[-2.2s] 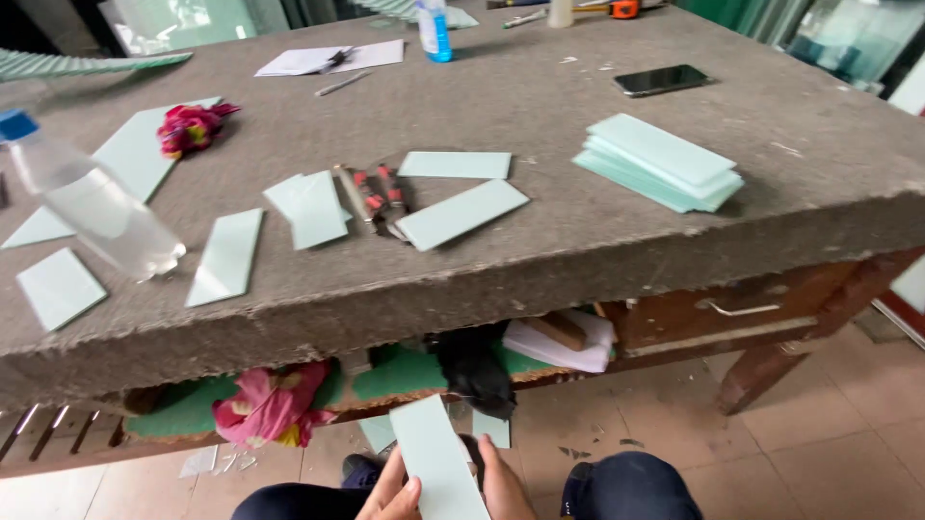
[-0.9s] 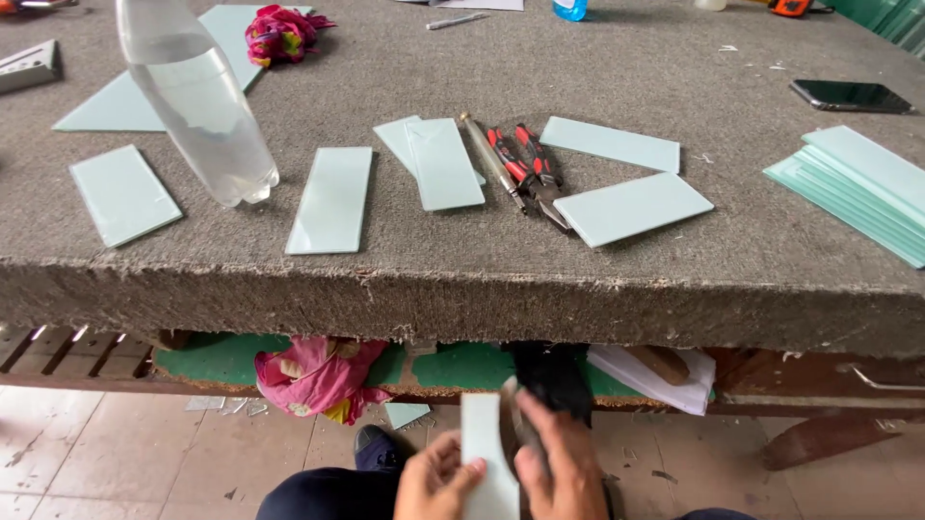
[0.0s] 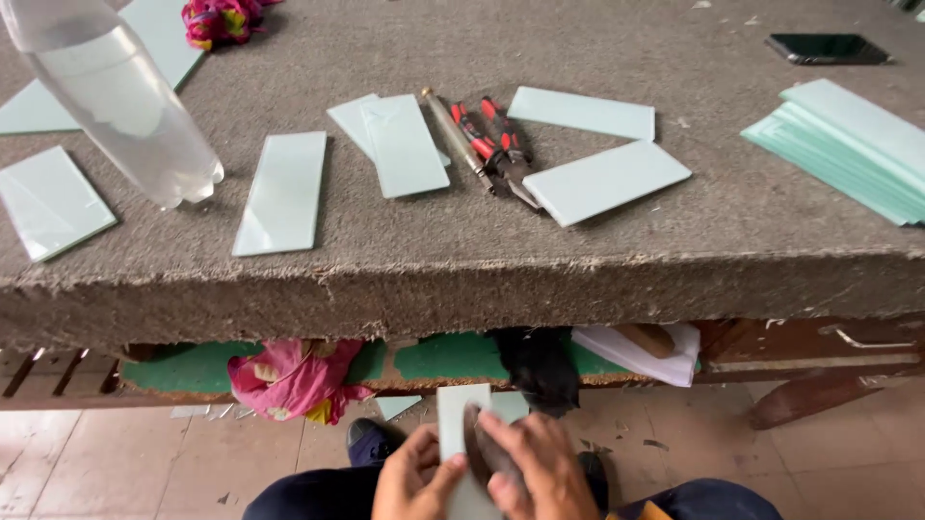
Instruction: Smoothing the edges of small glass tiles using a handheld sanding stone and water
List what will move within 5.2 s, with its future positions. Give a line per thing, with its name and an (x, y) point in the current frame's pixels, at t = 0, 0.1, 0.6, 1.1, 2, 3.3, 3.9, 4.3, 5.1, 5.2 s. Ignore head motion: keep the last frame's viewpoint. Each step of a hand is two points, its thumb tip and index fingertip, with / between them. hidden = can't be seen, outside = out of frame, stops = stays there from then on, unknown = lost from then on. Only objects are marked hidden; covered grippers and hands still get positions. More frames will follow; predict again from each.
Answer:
pale green rectangular glass tile: (467, 455) (476, 458) (461, 450) (480, 461) (453, 447) (456, 448) (467, 454) (468, 456) (486, 456) (486, 460)
dark half-round sanding stone: (488, 452) (498, 426) (492, 454) (513, 411) (482, 441) (493, 451) (502, 434) (495, 440) (521, 429) (521, 423)
left hand: (467, 459)/(468, 441) (476, 466)/(476, 447) (467, 458)/(465, 440) (474, 460)/(471, 443) (444, 440)/(441, 425) (452, 450)/(452, 432) (466, 457)/(466, 439) (470, 461)/(468, 444) (488, 465)/(486, 444) (487, 466)/(486, 447)
right hand: (500, 461)/(490, 404) (510, 441)/(502, 388) (506, 459)/(498, 403) (525, 434)/(515, 382) (494, 469)/(481, 414) (509, 468)/(499, 413) (518, 453)/(513, 397) (513, 448)/(507, 402) (539, 447)/(537, 396) (539, 441)/(537, 391)

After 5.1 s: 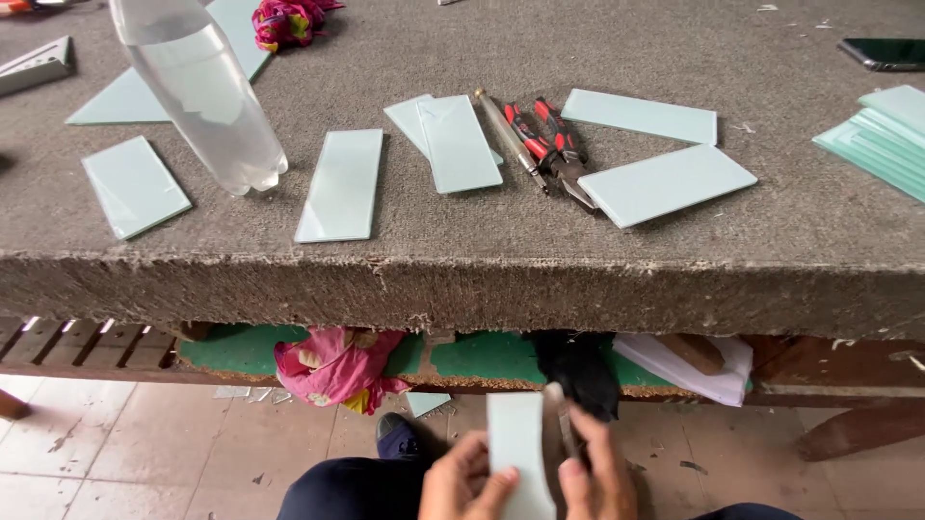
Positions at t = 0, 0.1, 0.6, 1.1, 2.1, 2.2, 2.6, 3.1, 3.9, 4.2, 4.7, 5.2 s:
pale green rectangular glass tile: (519, 462) (519, 466) (506, 461) (518, 473) (479, 463) (492, 474) (466, 452) (465, 453) (478, 460) (482, 462) (492, 471) (510, 477)
dark half-round sanding stone: (558, 438) (558, 432) (543, 453) (555, 428) (527, 465) (536, 446) (504, 510) outside outside outside (534, 487) (552, 454)
left hand: (521, 471)/(519, 450) (520, 473)/(519, 453) (509, 472)/(509, 452) (515, 475)/(513, 457) (478, 462)/(476, 437) (481, 465)/(481, 443) (461, 447)/(459, 428) (463, 443)/(467, 422) (473, 451)/(481, 426) (477, 456)/(485, 429) (484, 458)/(494, 434) (506, 472)/(515, 442)
right hand: (577, 457)/(574, 405) (576, 451)/(574, 400) (563, 465)/(558, 410) (570, 453)/(566, 398) (540, 478)/(532, 423) (540, 473)/(533, 420) outside/(503, 455) outside/(499, 469) outside/(498, 494) outside/(503, 490) outside/(528, 450) (570, 486)/(561, 420)

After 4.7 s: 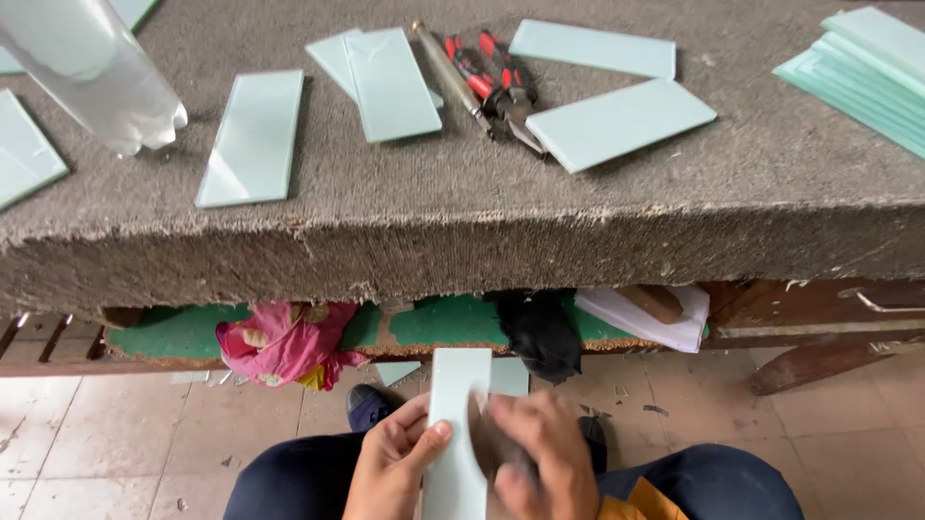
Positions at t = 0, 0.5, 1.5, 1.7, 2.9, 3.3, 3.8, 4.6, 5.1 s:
pale green rectangular glass tile: (457, 433) (476, 437) (489, 436) (491, 440) (485, 439) (498, 448) (470, 441) (443, 428) (459, 442)
dark half-round sanding stone: (496, 448) (514, 412) (531, 390) (539, 380) (521, 407) (544, 378) (499, 424) (483, 453) (494, 442)
left hand: (448, 422)/(458, 396) (471, 433)/(480, 402) (477, 440)/(486, 410) (485, 447)/(494, 415) (485, 441)/(492, 418) (488, 449)/(495, 421) (471, 438)/(476, 413) (432, 415)/(441, 391) (448, 426)/(458, 396)
right hand: (506, 483)/(489, 410) (531, 444)/(522, 377) (540, 425)/(537, 366) (556, 400)/(556, 344) (539, 426)/(538, 367) (553, 406)/(555, 352) (518, 440)/(514, 380) (502, 492)/(482, 422) (510, 478)/(499, 409)

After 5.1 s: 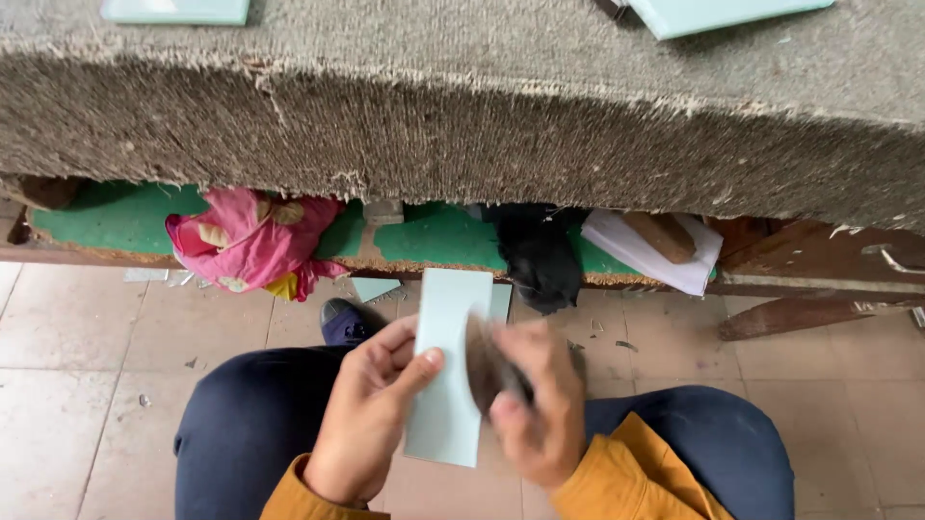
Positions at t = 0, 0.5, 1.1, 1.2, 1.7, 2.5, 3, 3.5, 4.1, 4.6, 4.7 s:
pale green rectangular glass tile: (448, 367) (452, 362) (465, 371) (462, 369) (479, 378) (494, 379) (476, 373) (500, 380) (494, 368) (375, 309) (368, 309)
dark half-round sanding stone: (491, 370) (487, 407) (510, 370) (501, 373) (531, 338) (541, 334) (520, 389) (545, 326) (539, 335) (511, 370) (507, 366)
left hand: (438, 349)/(449, 318) (449, 356)/(461, 323) (463, 364)/(470, 334) (465, 364)/(470, 339) (476, 371)/(478, 344) (486, 371)/(489, 346) (476, 369)/(476, 349) (488, 373)/(488, 353) (478, 363)/(475, 343) (364, 312)/(348, 299) (363, 313)/(341, 293)
right hand: (508, 410)/(498, 336) (511, 432)/(501, 355) (532, 397)/(525, 322) (529, 393)/(519, 320) (557, 367)/(547, 304) (580, 312)/(535, 268) (536, 321)/(487, 327) (566, 297)/(505, 294) (555, 302)/(497, 291) (523, 322)/(486, 347) (528, 323)/(486, 330)

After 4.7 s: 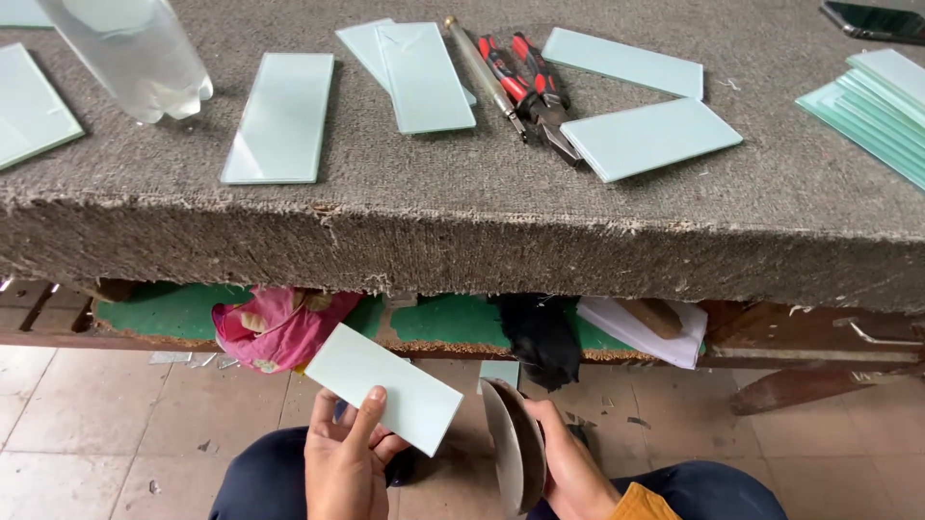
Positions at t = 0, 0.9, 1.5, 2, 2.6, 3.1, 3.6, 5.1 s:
pale green rectangular glass tile: (383, 389) (402, 395) (408, 399) (418, 405) (419, 407) (419, 407) (413, 406) (422, 406)
dark half-round sanding stone: (512, 443) (490, 435) (481, 464) (505, 411) (509, 412) (509, 411) (492, 440) (511, 410)
left hand: (378, 392)/(359, 374) (411, 406)/(375, 372) (411, 409)/(384, 380) (419, 412)/(393, 383) stops
right hand: (529, 400)/(491, 407) (490, 465)/(484, 404) (483, 475)/(480, 412) (506, 453)/(504, 390) (514, 440)/(514, 385) (517, 436)/(516, 378) (508, 456)/(506, 394) (520, 437)/(519, 375)

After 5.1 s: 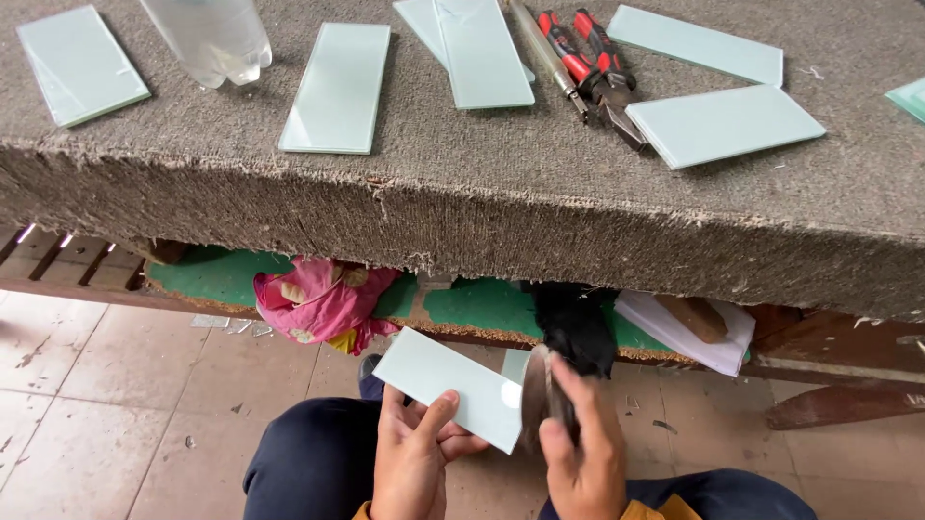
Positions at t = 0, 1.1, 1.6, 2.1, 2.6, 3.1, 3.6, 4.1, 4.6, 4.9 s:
pale green rectangular glass tile: (449, 390) (462, 388) (415, 372) (428, 382) (439, 384) (442, 391) stops
dark half-round sanding stone: (543, 402) (547, 424) (530, 411) (516, 431) (514, 442) (532, 410) (536, 400) (515, 437) (525, 428) (521, 427)
left hand: (452, 394)/(429, 366) (467, 400)/(430, 360) (420, 383)/(389, 356) (439, 394)/(407, 361) (443, 396)/(419, 367) stops
right hand: (552, 430)/(553, 367) (579, 381)/(524, 365) (556, 409)/(542, 368) (533, 432)/(529, 377) (531, 453)/(526, 391) (542, 434)/(540, 378) (545, 421)/(544, 369) (533, 447)/(528, 389) (537, 443)/(533, 383) (535, 439)/(531, 379)

